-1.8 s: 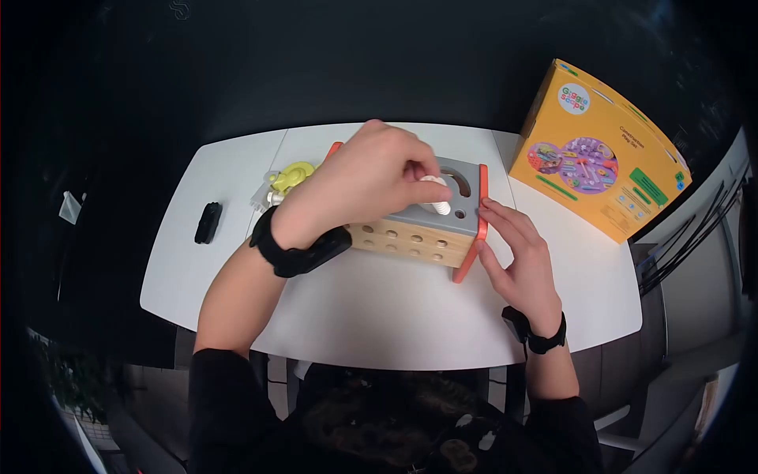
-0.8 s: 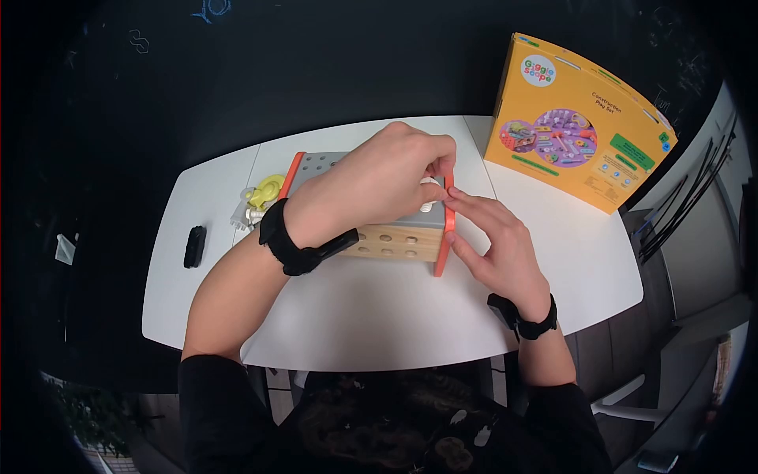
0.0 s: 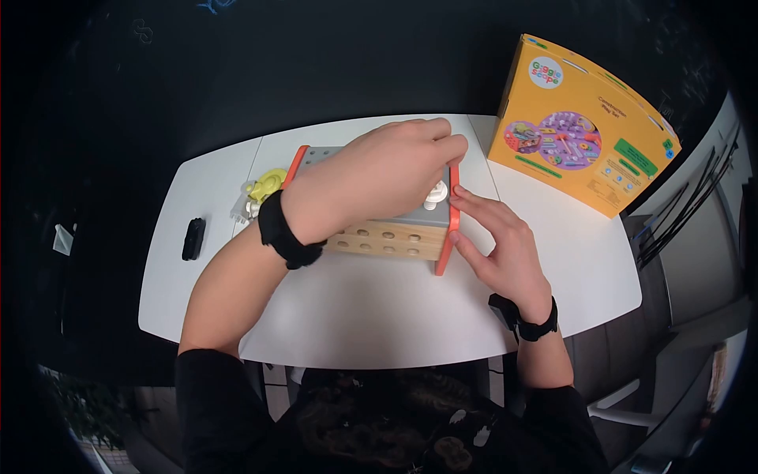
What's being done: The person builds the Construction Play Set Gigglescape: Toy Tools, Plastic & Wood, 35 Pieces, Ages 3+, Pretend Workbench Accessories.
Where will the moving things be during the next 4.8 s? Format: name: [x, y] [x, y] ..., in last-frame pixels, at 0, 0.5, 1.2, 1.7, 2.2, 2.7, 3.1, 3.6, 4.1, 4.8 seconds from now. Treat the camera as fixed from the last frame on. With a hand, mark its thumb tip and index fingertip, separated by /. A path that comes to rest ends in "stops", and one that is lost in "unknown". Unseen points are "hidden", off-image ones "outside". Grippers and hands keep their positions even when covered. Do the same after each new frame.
left hand: [439, 165]/[437, 169] [423, 185]/[427, 189] [437, 188]/[425, 178] [436, 178]/[440, 180] [422, 189]/[426, 191] [435, 186]/[429, 176] [422, 192]/[434, 193] [435, 189]/[421, 185] [440, 191]/[438, 187] [428, 183]/[433, 183]

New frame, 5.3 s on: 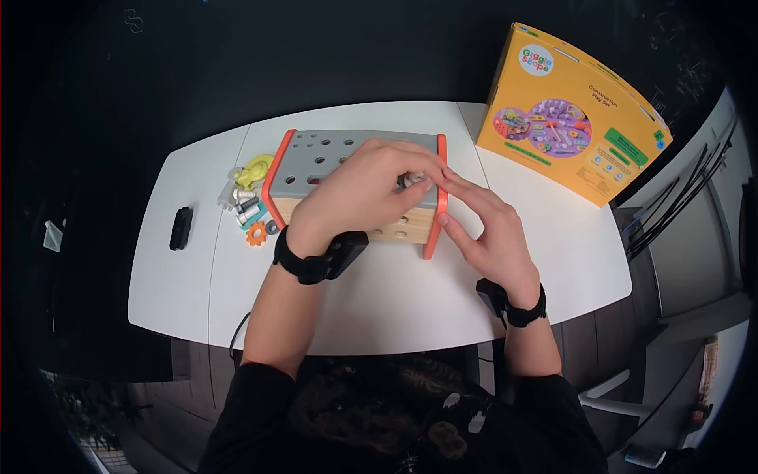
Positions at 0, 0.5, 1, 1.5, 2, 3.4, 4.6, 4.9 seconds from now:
white toy bolt: [415, 180] [422, 187] [418, 178] [419, 182] [421, 184] [416, 181] [382, 199] [382, 199]
left hand: [431, 188]/[437, 176] [426, 185]/[428, 172] [426, 176]/[418, 162] [427, 183]/[429, 161] [426, 183]/[438, 177] [421, 181]/[416, 168] [241, 204]/[235, 200] [235, 201]/[232, 192]

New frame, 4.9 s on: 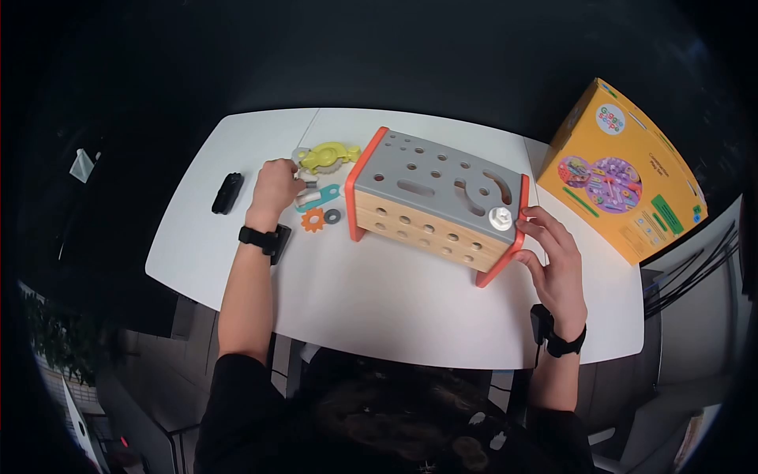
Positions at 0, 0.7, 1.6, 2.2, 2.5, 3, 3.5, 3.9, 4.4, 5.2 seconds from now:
wooden toy workbench with orange ends: [438, 201] [445, 203] [446, 203] [461, 211] [481, 215] [476, 204] [464, 212] [455, 220] [458, 228] [458, 232]
white toy bolt: [500, 218] [500, 218] [500, 218] [528, 234] [548, 233] [543, 159] [501, 170] [475, 178] [453, 190] [449, 194]
gray toy bolt: [307, 185] [362, 210] [440, 238] [475, 252] [501, 258] [516, 200] [473, 156] [454, 175] [440, 202] [439, 208]
left hand: [298, 180]/[295, 170] [349, 203]/[356, 191] [445, 252]/[438, 232] [366, 216]/[402, 186] [378, 228]/[428, 227] [386, 207]/[424, 195] [374, 220]/[395, 183] [376, 227]/[384, 206] [393, 280]/[394, 261] [335, 217]/[344, 210]
right hand: [511, 253]/[522, 225] [498, 267]/[514, 235] [485, 270]/[503, 241] [523, 264]/[536, 220] [541, 269]/[542, 231] [547, 243]/[542, 223] [560, 188]/[542, 184] [528, 152]/[523, 166] [480, 131]/[485, 140] [479, 168]/[479, 146]

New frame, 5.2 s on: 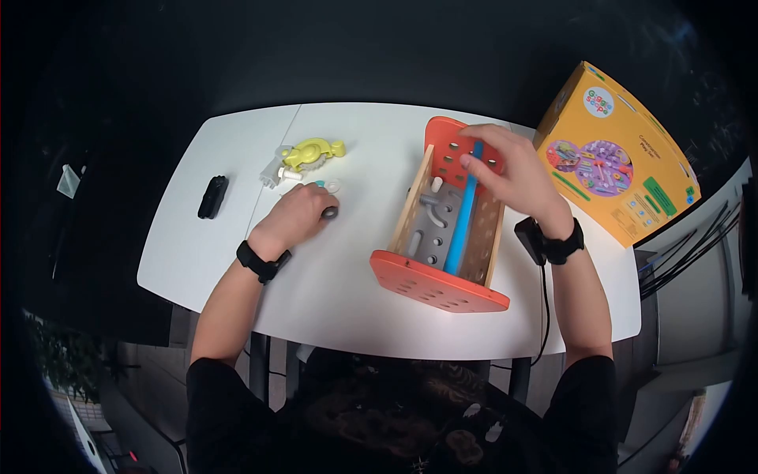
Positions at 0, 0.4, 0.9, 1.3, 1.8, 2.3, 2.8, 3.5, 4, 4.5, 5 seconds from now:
gray toy nut: [329, 212] [420, 192] [472, 146] [479, 197] [446, 203] [440, 201] stops
left hand: [322, 215]/[331, 206] [417, 214]/[419, 172] [413, 179]/[400, 158] [413, 193]/[397, 199] [413, 193]/[407, 190] stops
right hand: [467, 157]/[465, 133] [436, 194]/[430, 171] [472, 154]/[469, 138] [477, 194]/[479, 185] [447, 188]/[445, 189] [438, 202]/[444, 194] [440, 198]/[440, 197] [437, 197]/[439, 202] [439, 202]/[445, 196] [438, 191]/[439, 200] [436, 197]/[438, 201]

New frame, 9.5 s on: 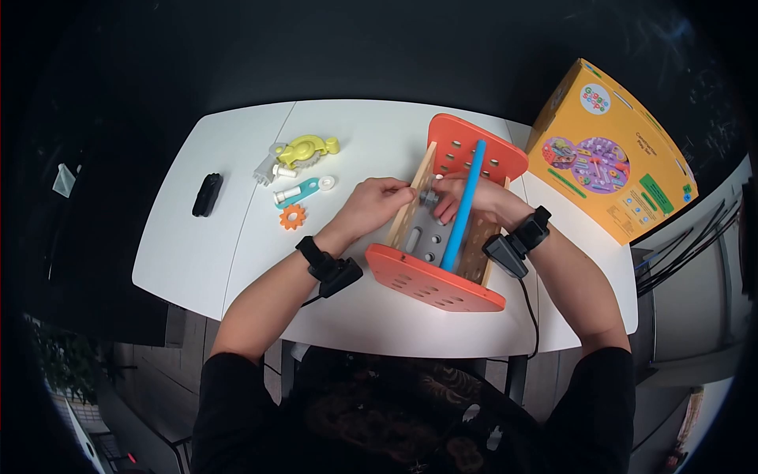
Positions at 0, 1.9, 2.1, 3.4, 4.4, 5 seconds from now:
right hand: [431, 182]/[431, 191] [429, 187]/[430, 193] [428, 187]/[429, 196] [426, 195]/[432, 201] [423, 194]/[430, 196] [429, 184]/[428, 206]

